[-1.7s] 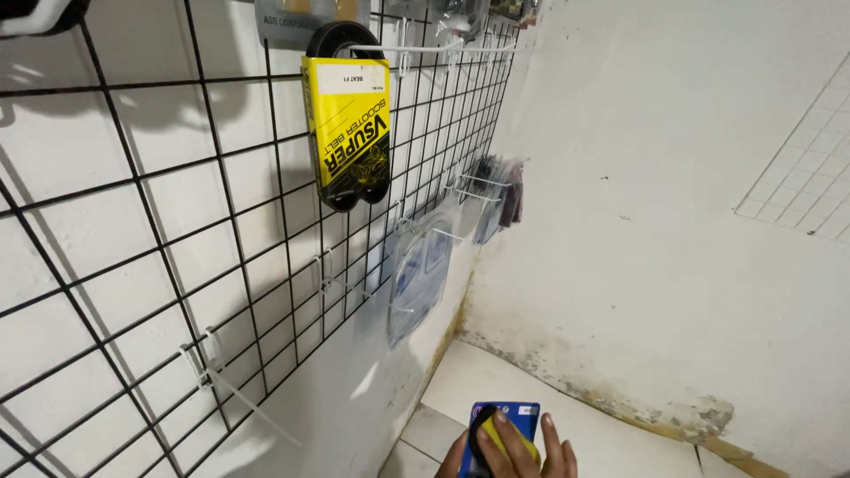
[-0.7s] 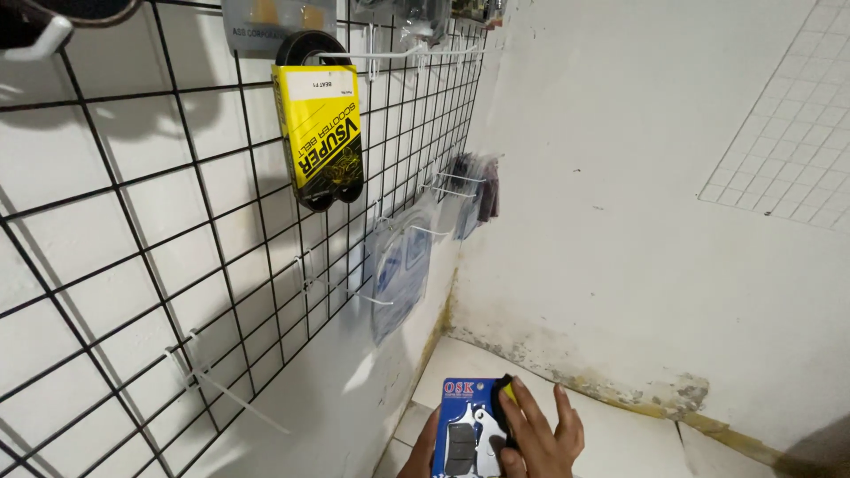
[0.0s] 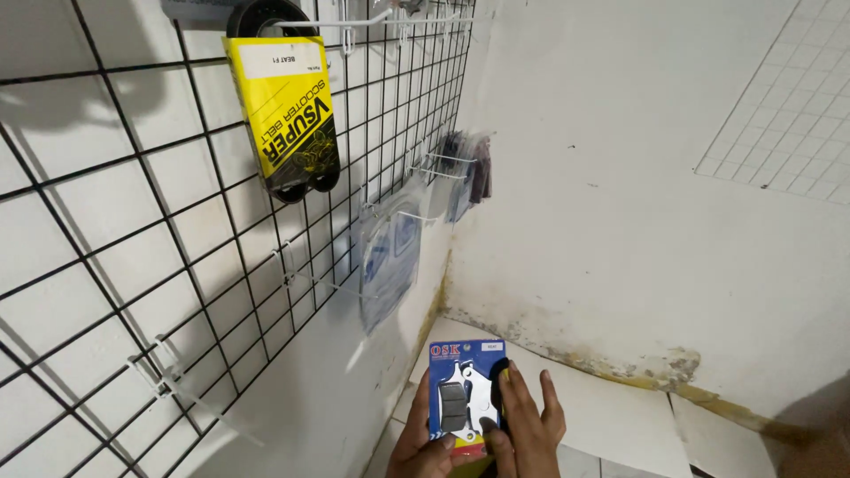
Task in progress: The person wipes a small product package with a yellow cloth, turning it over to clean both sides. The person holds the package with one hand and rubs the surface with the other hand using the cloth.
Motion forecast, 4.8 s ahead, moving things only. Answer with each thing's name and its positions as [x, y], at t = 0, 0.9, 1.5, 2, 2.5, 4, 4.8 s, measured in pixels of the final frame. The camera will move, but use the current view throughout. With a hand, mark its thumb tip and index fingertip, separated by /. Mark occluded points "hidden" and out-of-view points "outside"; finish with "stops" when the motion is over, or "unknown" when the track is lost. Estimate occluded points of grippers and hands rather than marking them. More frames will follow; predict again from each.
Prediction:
blue OSK brake pad package: [466, 397] [467, 365] [453, 374] [462, 392] [471, 398] [472, 388] [473, 389]
yellow cloth with black edge: [502, 398] [487, 412] [485, 463] [518, 404] outside outside outside
left hand: [451, 451]/[439, 373] [464, 403]/[461, 368] [444, 404]/[443, 373] [456, 421]/[448, 381] [464, 428]/[462, 390] [449, 396]/[459, 370] [456, 405]/[465, 376]
right hand: [489, 434]/[501, 382] [481, 449]/[478, 416] [492, 428]/[489, 412] [537, 336]/[531, 325] [477, 414]/[476, 393] [466, 423]/[481, 381] [473, 424]/[484, 391]

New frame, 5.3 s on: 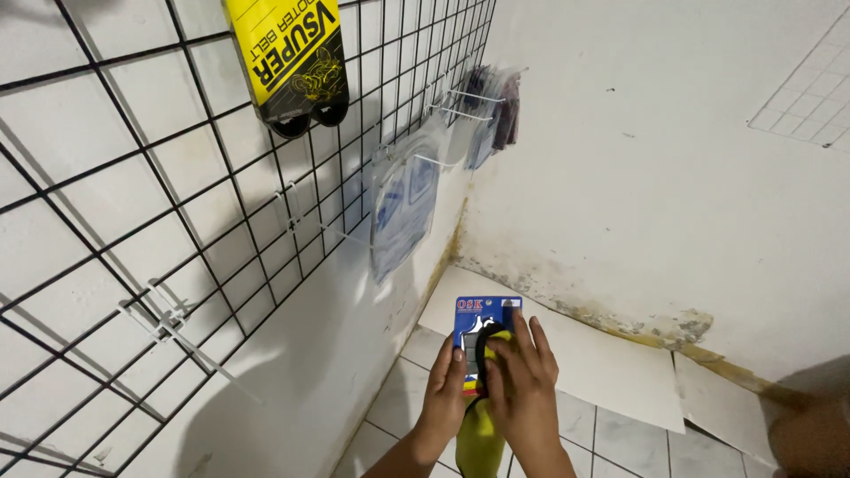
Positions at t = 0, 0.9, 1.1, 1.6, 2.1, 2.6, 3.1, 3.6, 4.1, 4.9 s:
blue OSK brake pad package: [481, 343] [492, 347] [497, 353] [499, 366] [500, 369] [497, 364] [501, 363] [495, 354] [500, 362] [494, 355]
left hand: [458, 355]/[468, 328] [460, 357]/[480, 334] [465, 363]/[481, 339] [474, 380]/[490, 357] [477, 382]/[491, 357] [484, 393]/[490, 354] [482, 392]/[489, 362] [479, 391]/[478, 351] [482, 398]/[479, 356] [478, 391]/[471, 347]
right hand: [488, 368]/[488, 347] [497, 381]/[533, 321] [496, 390]/[534, 321] [509, 373]/[545, 315] [511, 378]/[544, 315] [509, 373]/[544, 314] [513, 373]/[531, 324] [505, 374]/[532, 315] [512, 368]/[530, 336] [513, 365]/[524, 333]

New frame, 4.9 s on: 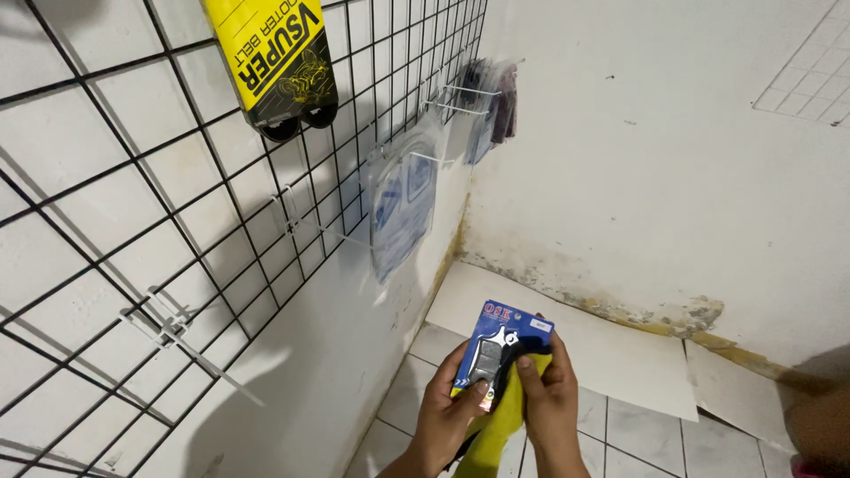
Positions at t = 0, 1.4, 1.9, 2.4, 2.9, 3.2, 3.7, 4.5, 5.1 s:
blue OSK brake pad package: [501, 353] [493, 357] [481, 345] [476, 343] [474, 341] [480, 341] [478, 342] [479, 351] [482, 354]
yellow cloth with black edge: [498, 424] [483, 418] [482, 416] [484, 420] [478, 415] [484, 415] [476, 414] [479, 423] [484, 431]
left hand: [485, 391]/[477, 345] [462, 377]/[463, 345] [477, 379]/[467, 346] [470, 371]/[465, 344] [461, 366]/[436, 320] [467, 370]/[438, 320] [464, 367]/[442, 322] [460, 367]/[447, 319] [466, 373]/[450, 323]
right hand: [520, 363]/[531, 330] [504, 371]/[520, 348] [517, 355]/[512, 345] [510, 357]/[511, 352] [496, 367]/[506, 348] [509, 363]/[509, 346] [498, 369]/[503, 354] [506, 374]/[503, 368] [512, 368]/[509, 358]

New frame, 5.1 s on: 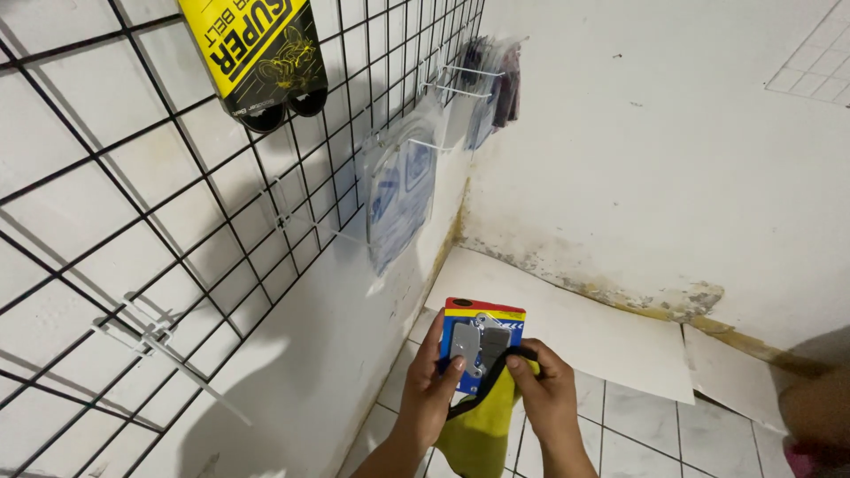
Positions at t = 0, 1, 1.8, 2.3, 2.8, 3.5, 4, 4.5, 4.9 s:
blue OSK brake pad package: [479, 347] [485, 351] [488, 350] [487, 350] [482, 344] [490, 351] [481, 348] [491, 358] [493, 364]
yellow cloth with black edge: [483, 424] [488, 406] [486, 412] [501, 410] [491, 412] [485, 423] [487, 427] [490, 434] [490, 434]
left hand: [464, 367]/[447, 316] [466, 367]/[449, 317] [468, 367]/[451, 316] [468, 366]/[452, 317] [464, 363]/[447, 315] [468, 369]/[451, 318] [466, 369]/[448, 319] [470, 376]/[452, 324] [472, 384]/[454, 332]
right hand: [511, 360]/[507, 350] [519, 360]/[522, 332] [517, 361]/[530, 329] [519, 354]/[534, 313] [514, 362]/[532, 323] [521, 358]/[528, 323] [519, 368]/[526, 332] [513, 369]/[529, 327] [511, 370]/[535, 322]

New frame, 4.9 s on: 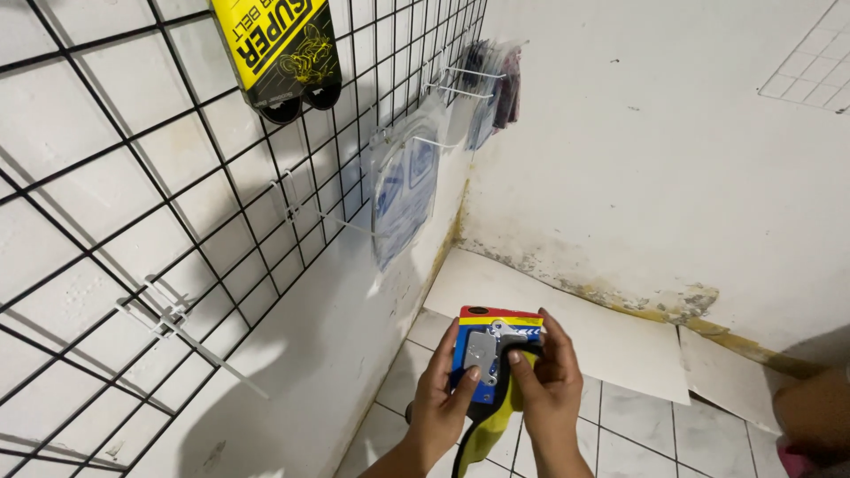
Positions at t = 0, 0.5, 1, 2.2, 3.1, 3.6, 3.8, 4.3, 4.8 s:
blue OSK brake pad package: [495, 355] [500, 356] [498, 355] [504, 356] [500, 355] [493, 379] [487, 366] [482, 352] [487, 357]
yellow cloth with black edge: [491, 422] [497, 417] [491, 415] [497, 416] [493, 416] [517, 421] [501, 421] [478, 418] [493, 430]
left hand: [475, 374]/[457, 323] [479, 378]/[464, 326] [476, 379]/[463, 328] [482, 385]/[469, 333] [470, 382]/[464, 329] [468, 391]/[493, 347] [469, 381]/[471, 319] [462, 371]/[436, 308] [467, 375]/[435, 310]
right hand: [513, 361]/[536, 314] [515, 357]/[546, 307] [508, 351]/[525, 304] [504, 375]/[535, 312] [534, 360]/[535, 317] [522, 376]/[518, 346] [530, 358]/[524, 345] [513, 375]/[530, 320] [517, 372]/[534, 322]

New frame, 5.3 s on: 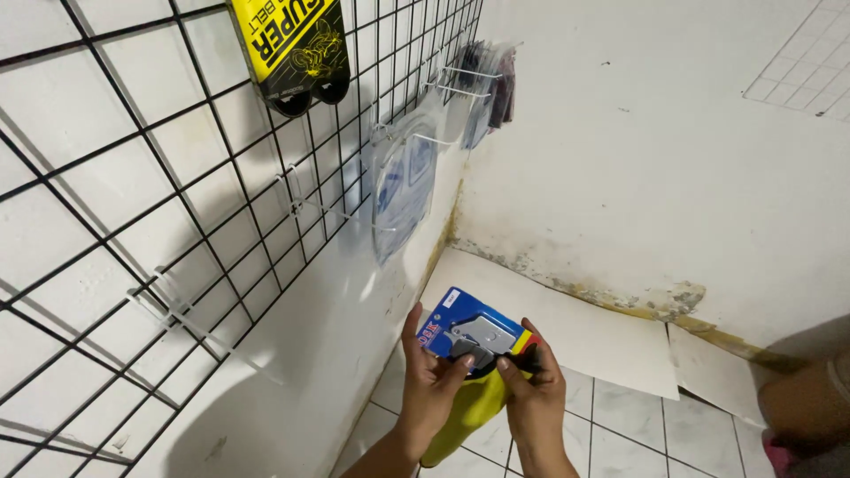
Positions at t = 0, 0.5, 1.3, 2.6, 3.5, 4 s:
blue OSK brake pad package: [474, 335] [476, 335] [473, 333] [487, 334] [496, 339] [493, 348]
yellow cloth with black edge: [470, 410] [473, 414] [465, 419] [479, 424] [486, 423] [485, 437]
left hand: [469, 366]/[419, 308] [466, 367]/[422, 307] [468, 370]/[422, 311] [480, 366]/[436, 310] [483, 378]/[452, 317] [477, 389]/[448, 334]
right hand: [502, 365]/[522, 322] [504, 366]/[531, 318] [510, 361]/[523, 321] [517, 366]/[525, 331] [515, 386]/[522, 339] [524, 397]/[525, 347]

